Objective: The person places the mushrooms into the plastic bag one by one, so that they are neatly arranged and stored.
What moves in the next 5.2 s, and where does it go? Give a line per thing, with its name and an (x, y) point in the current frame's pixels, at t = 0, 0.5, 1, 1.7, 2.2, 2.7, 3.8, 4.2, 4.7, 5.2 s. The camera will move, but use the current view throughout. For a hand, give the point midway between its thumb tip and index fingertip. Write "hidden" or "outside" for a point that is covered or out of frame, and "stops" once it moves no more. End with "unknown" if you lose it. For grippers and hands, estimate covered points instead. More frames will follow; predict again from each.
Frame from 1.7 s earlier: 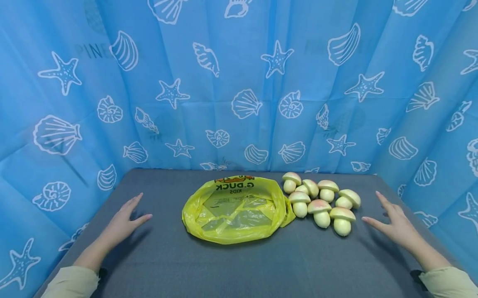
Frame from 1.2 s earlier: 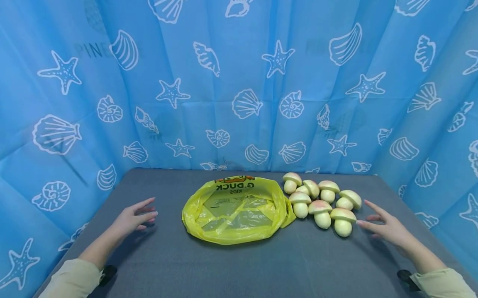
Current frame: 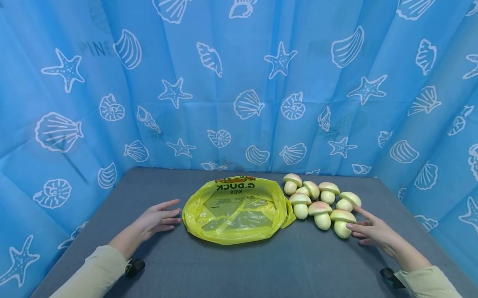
cream mushroom with pinkish cap: (343, 223) (343, 223) (343, 223) (347, 223) (350, 221) (352, 217) (337, 206) (330, 202) (324, 199) (314, 198)
left hand: (183, 207) (190, 207) (194, 211) unknown
right hand: (356, 214) (351, 214) (348, 215) (352, 217) (357, 215) (360, 212) (342, 201) (337, 197) (332, 195) (321, 194)

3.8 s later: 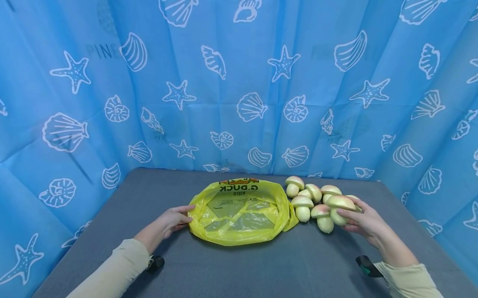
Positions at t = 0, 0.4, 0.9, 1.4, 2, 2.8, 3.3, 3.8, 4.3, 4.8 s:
cream mushroom with pinkish cap: (340, 209) (332, 205) (326, 201) (316, 200) (305, 198) (292, 194) (283, 193) (274, 191) (266, 189) (259, 189)
right hand: (344, 204) (340, 200) (334, 198) (324, 197) (313, 193) (301, 190) (292, 189) (281, 187) (272, 186) (265, 187)

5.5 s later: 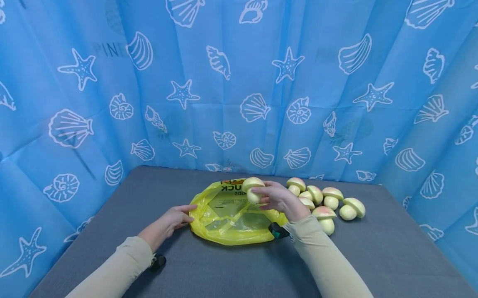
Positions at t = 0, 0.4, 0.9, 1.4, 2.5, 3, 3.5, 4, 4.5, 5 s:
cream mushroom with pinkish cap: (253, 190) (248, 190) (239, 191) (233, 192) (226, 196) stops
right hand: (257, 188) (252, 189) (246, 189) (239, 192) (232, 197) (231, 196) (231, 195) (237, 194) (245, 190) (252, 187)

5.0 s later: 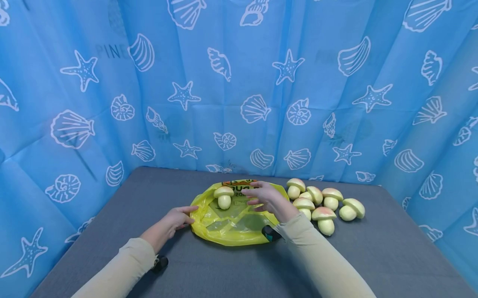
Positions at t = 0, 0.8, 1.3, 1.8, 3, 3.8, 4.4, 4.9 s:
right hand: (252, 187) (271, 186) (281, 188) (289, 190) (309, 193) (318, 198) (325, 201) (331, 204)

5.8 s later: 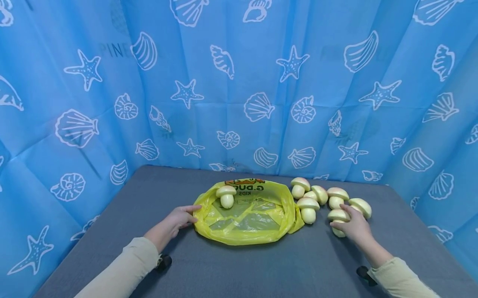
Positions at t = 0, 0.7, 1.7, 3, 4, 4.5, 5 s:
cream mushroom with pinkish cap: (339, 223) (340, 222) (338, 217) (325, 206) (310, 201) (302, 199) (294, 196)
right hand: (342, 214) (342, 214) (343, 208) (331, 198) (316, 192) (308, 190) (300, 188)

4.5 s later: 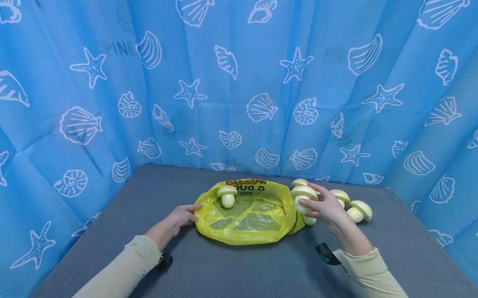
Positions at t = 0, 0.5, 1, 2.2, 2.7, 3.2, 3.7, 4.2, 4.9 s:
cream mushroom with pinkish cap: (303, 199) (296, 196) (288, 194) (269, 194) (263, 195) (258, 194) (253, 194) (249, 194) (247, 195)
right hand: (309, 191) (302, 189) (292, 187) (273, 191) (268, 191) (263, 188) (258, 189) (255, 191) (252, 196)

